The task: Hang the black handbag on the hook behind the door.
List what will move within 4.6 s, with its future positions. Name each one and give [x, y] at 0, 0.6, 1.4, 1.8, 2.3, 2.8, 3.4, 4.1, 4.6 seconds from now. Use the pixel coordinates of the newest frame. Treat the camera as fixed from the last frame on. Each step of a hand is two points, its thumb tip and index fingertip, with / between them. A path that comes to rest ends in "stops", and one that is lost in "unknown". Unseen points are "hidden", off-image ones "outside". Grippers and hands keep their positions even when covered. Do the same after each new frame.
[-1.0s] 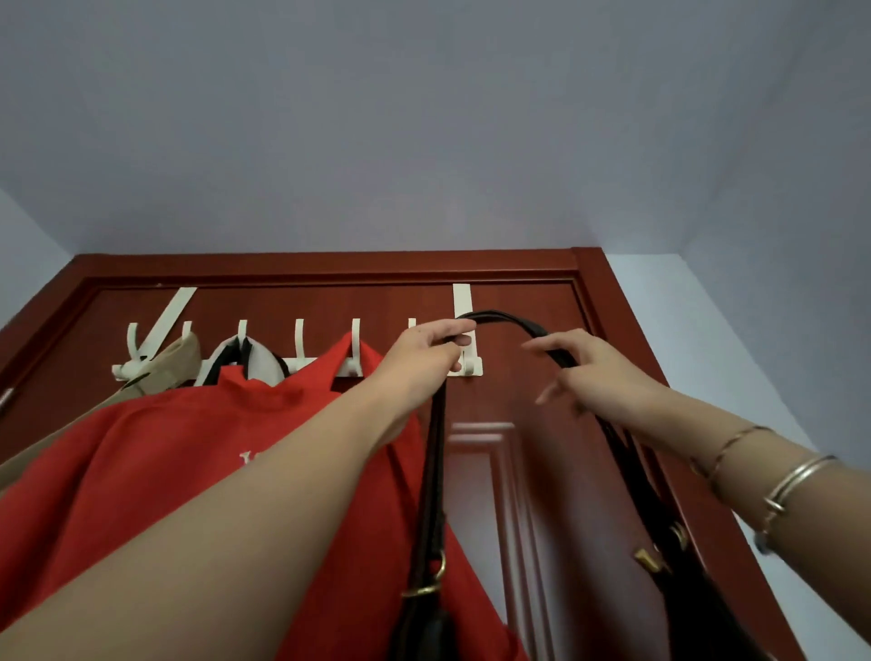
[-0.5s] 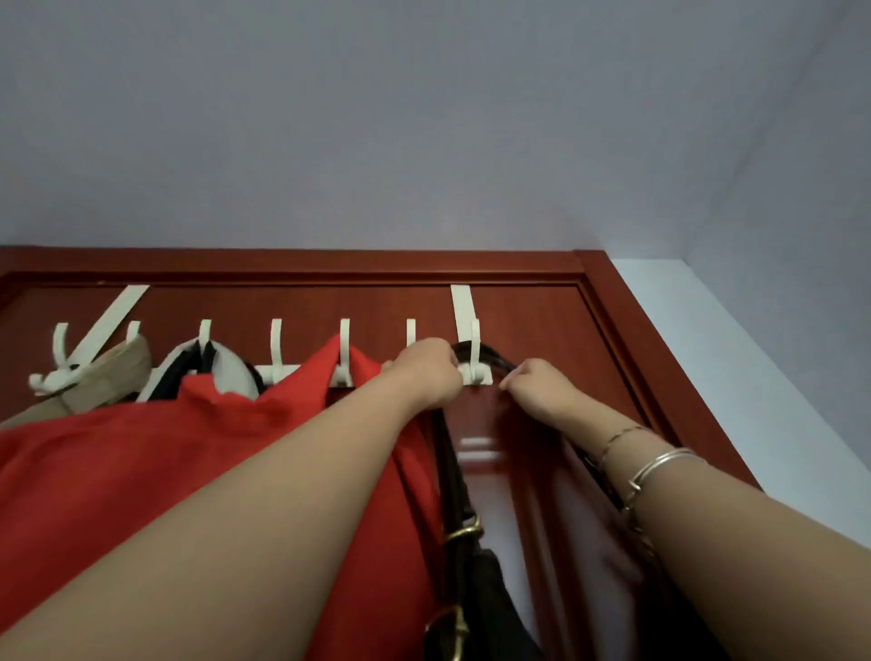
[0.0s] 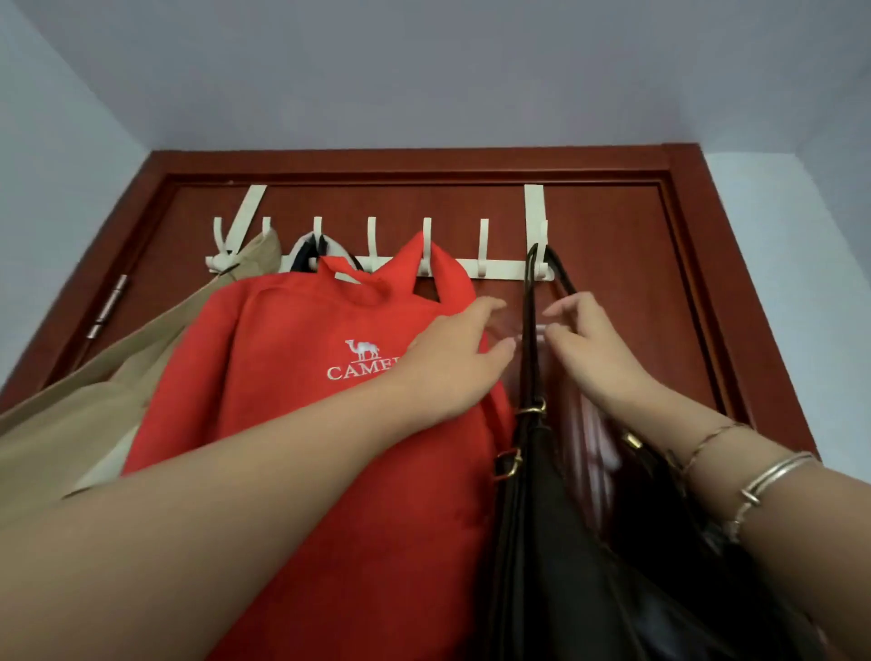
red Camel backpack: [367, 525] [367, 525] [341, 510] [332, 460] outside stops
light gray backpack with black zippers: [316, 259] [316, 259] [316, 259] [316, 259] [94, 575] outside outside outside outside
tan canvas backpack: [75, 429] [75, 429] [75, 429] [75, 429] [75, 429] [75, 429] [75, 429] outside outside
left hand: [497, 336]/[496, 298] [202, 382]/[239, 374] [294, 334]/[299, 348] [304, 301]/[314, 315] [167, 371]/[184, 360] [46, 508]/[88, 500] [41, 449]/[42, 459] outside outside
right hand: [544, 328]/[537, 316] [157, 428]/[198, 361] [434, 363]/[465, 334] [478, 364]/[476, 314] [138, 288]/[162, 272] [135, 510]/[191, 438] [239, 485]/[287, 427] outside outside/[50, 462]

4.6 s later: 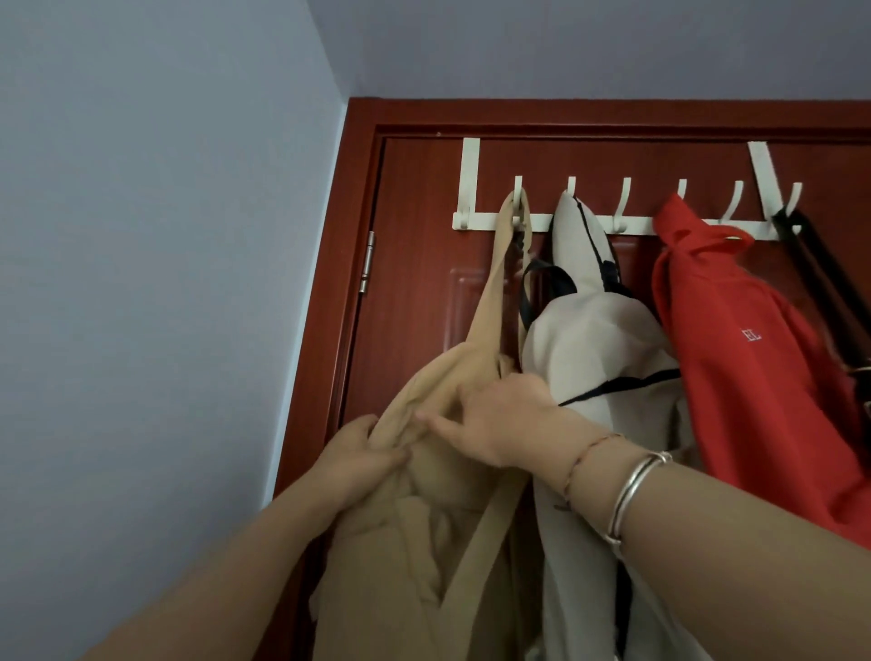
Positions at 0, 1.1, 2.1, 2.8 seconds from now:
light gray backpack with black zippers: [612, 429] [612, 429] [612, 429] [624, 566]
tan canvas backpack: [422, 518] [400, 591] [430, 615] [395, 582]
left hand: [411, 450]/[408, 441] [505, 561]/[455, 461] [448, 506]/[469, 480] [378, 502]/[362, 483]
right hand: [412, 400]/[462, 401] [475, 452]/[489, 479] [561, 508]/[529, 473] [470, 517]/[463, 450]

